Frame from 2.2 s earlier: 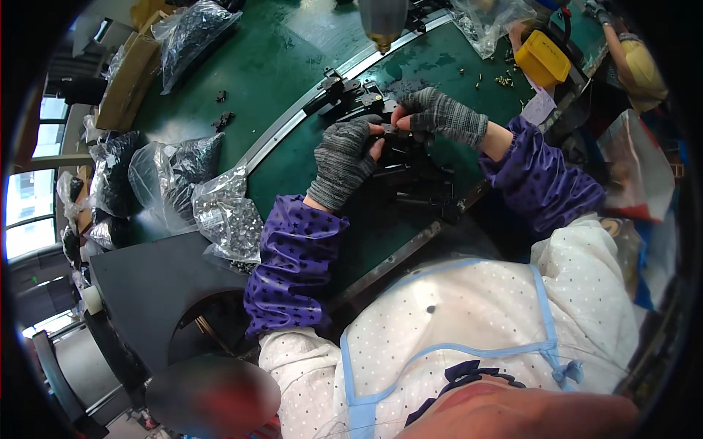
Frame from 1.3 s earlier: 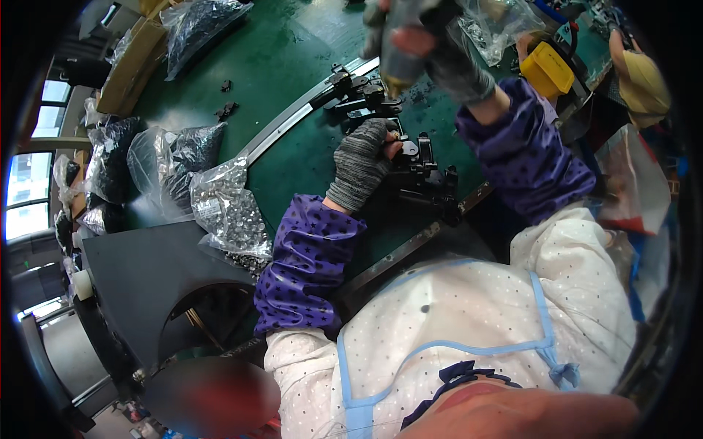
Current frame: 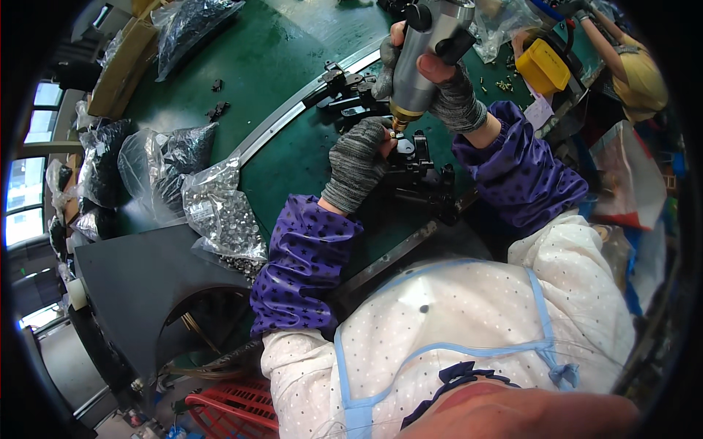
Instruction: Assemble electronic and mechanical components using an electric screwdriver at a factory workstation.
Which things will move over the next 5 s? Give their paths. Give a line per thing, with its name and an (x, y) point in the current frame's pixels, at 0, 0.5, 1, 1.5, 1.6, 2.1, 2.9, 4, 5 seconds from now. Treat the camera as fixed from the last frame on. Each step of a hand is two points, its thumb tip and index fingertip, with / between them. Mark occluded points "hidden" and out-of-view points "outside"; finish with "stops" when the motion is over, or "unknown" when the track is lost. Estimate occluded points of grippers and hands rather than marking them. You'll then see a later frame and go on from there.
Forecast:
silver electric screwdriver: (424, 60) (426, 66) (368, 54) (362, 56) (359, 55) (380, 45) outside outside (398, 44)
black metal hinge assembly: (411, 150) (410, 151) (411, 151) (411, 150) (412, 151) (405, 147) (353, 127) stops
black metal hinge assembly: (426, 177) (426, 177) (426, 177) (426, 177) (426, 177) (426, 177) (426, 177) (410, 163) (405, 163)
small black clip: (212, 114) (212, 114) (212, 114) (212, 114) (212, 114) (212, 114) (226, 104) (402, 159) hidden
left hand: (393, 141)/(386, 135) (393, 143)/(385, 136) (393, 146)/(384, 136) (392, 142)/(381, 138) (391, 143)/(381, 138) (394, 135)/(382, 126) (237, 110)/(237, 101) (398, 166)/(395, 155) (392, 165)/(392, 154)
right hand: (420, 63)/(394, 40) (412, 69)/(403, 44) (368, 76)/(334, 53) (359, 80)/(341, 64) (359, 81)/(342, 63) (382, 78)/(355, 48) (457, 113)/(458, 92) (413, 146)/(408, 146) (380, 34)/outside

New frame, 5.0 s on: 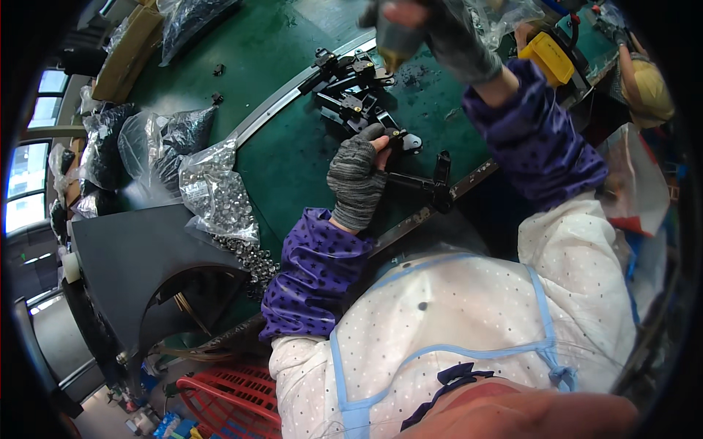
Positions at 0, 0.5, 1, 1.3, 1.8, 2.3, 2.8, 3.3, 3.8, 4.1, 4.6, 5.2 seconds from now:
silver electric screwdriver: (400, 29) (414, 58) (408, 58) (374, 55) (425, 19) outside outside outside outside outside (485, 83) (493, 109)
black metal hinge assembly: (433, 184) (433, 184) (433, 184) (433, 184) (433, 184) (433, 184) (433, 184) (447, 190) (441, 192) (447, 188) (442, 181) (444, 188)
small black clip: (216, 99) (216, 99) (216, 99) (216, 99) (216, 99) (215, 95) (329, 163) (451, 189) hidden hidden hidden hidden
left hand: (389, 147)/(388, 135) (390, 148)/(392, 135) (404, 140)/(391, 127) (404, 137)/(393, 128) (399, 138)/(388, 125) (229, 100)/(220, 98) (321, 164)/(315, 156) (432, 188)/(429, 178) (431, 194)/(434, 180) (442, 201)/(444, 183) (435, 180)/(432, 170) (438, 185)/(432, 173)
right hand: (376, 13)/outside (402, 70)/(370, 37) (399, 74)/(374, 44) (360, 78)/(347, 51) (431, 54)/(422, 14) (513, 78)/(513, 63) (485, 75)/(484, 71) (462, 174)/(455, 171) (450, 188)/(445, 175) outside (492, 118)/(449, 41) (470, 150)/(446, 83)

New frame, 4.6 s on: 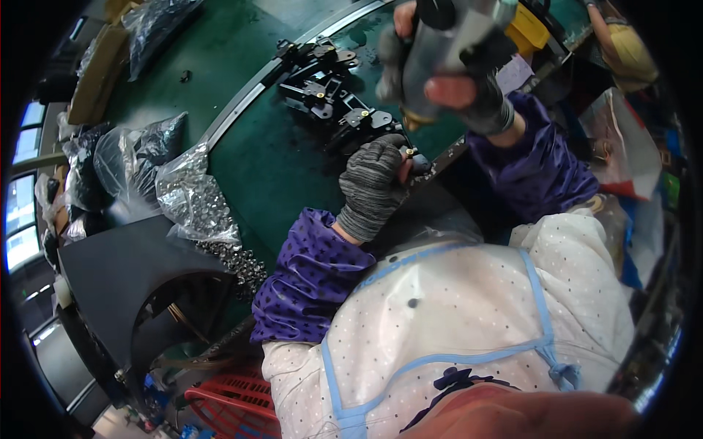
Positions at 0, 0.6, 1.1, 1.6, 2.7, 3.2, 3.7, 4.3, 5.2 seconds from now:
silver electric screwdriver: (448, 55) (460, 82) (415, 75) outside stops
black metal hinge assembly: (311, 94) (311, 94) (311, 94) (335, 97) hidden hidden hidden hidden hidden
black metal hinge assembly: (359, 124) (359, 124) (359, 124) (345, 120) hidden hidden hidden hidden hidden
black metal hinge assembly: (415, 162) (419, 170) (418, 169) (349, 137) hidden hidden hidden hidden hidden
bunch of black hinge assemblies: (313, 59) (313, 59) (313, 59) (326, 61) (250, 3) (250, 3) (250, 3) hidden hidden
left hand: (410, 162)/(404, 152) (413, 167)/(404, 155) (411, 167)/(404, 152) (319, 115)/(331, 67) (252, 96)/(250, 84) (263, 312)/(237, 308) (283, 412)/(279, 413) (302, 372)/(305, 372) (264, 424)/(265, 425)
right hand: (450, 87)/(395, 14) (433, 126)/(403, 60) (401, 120)/(376, 81) (382, 161)/(353, 135) (309, 64)/(287, 50) (202, 186)/(167, 198) (182, 138)/(196, 123) (232, 50)/(239, 51) (268, 81)/(257, 77)

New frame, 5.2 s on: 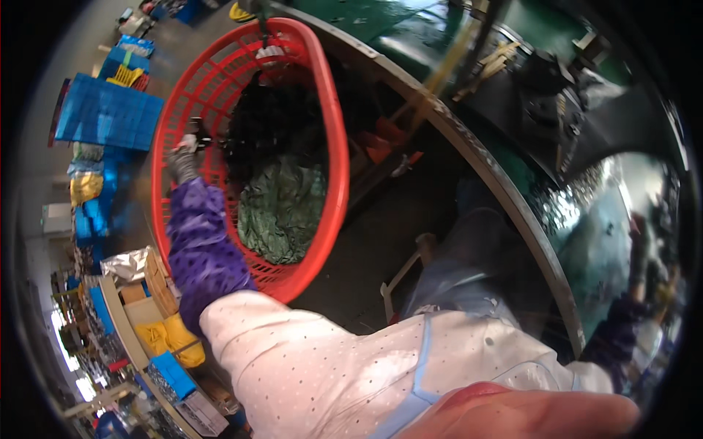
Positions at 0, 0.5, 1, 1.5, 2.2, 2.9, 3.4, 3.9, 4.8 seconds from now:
black metal hinge assembly: (194, 136) (395, 155) (491, 150) (498, 154) (515, 189) (544, 199) (554, 191) (570, 91) (559, 71)
left hand: (202, 136)/(200, 137) (360, 149)/(367, 128) (472, 132)/(464, 134) (486, 167)/(478, 142) (511, 206)/(515, 176) (553, 216)/(561, 190) (558, 202)/(559, 175) (548, 90)/(534, 64) (535, 71)/(524, 50)
right hand: (634, 234)/(636, 223) (612, 247)/(615, 237) (568, 221)/(568, 207) (568, 210)/(569, 199) (558, 223)/(561, 217) (562, 214)/(566, 198) (560, 212)/(576, 190) (602, 226)/(615, 203) (606, 240)/(620, 221)

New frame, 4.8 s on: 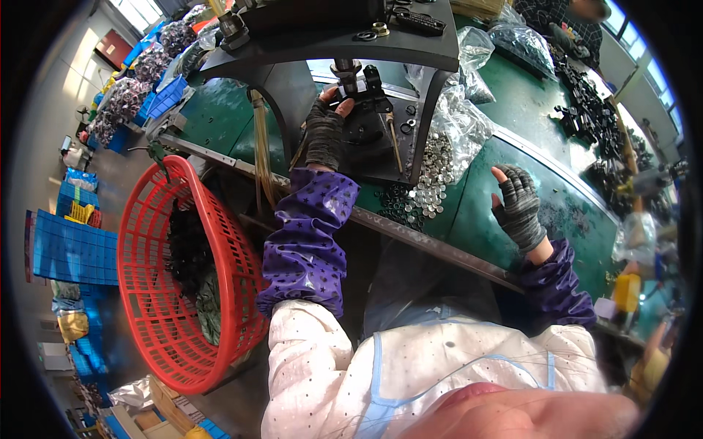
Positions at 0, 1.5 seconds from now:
black metal hinge assembly: (359, 88) (537, 245)
left hand: (350, 101)/(337, 89) (516, 192)/(515, 185)
right hand: (500, 194)/(496, 167) (548, 191)/(551, 184)

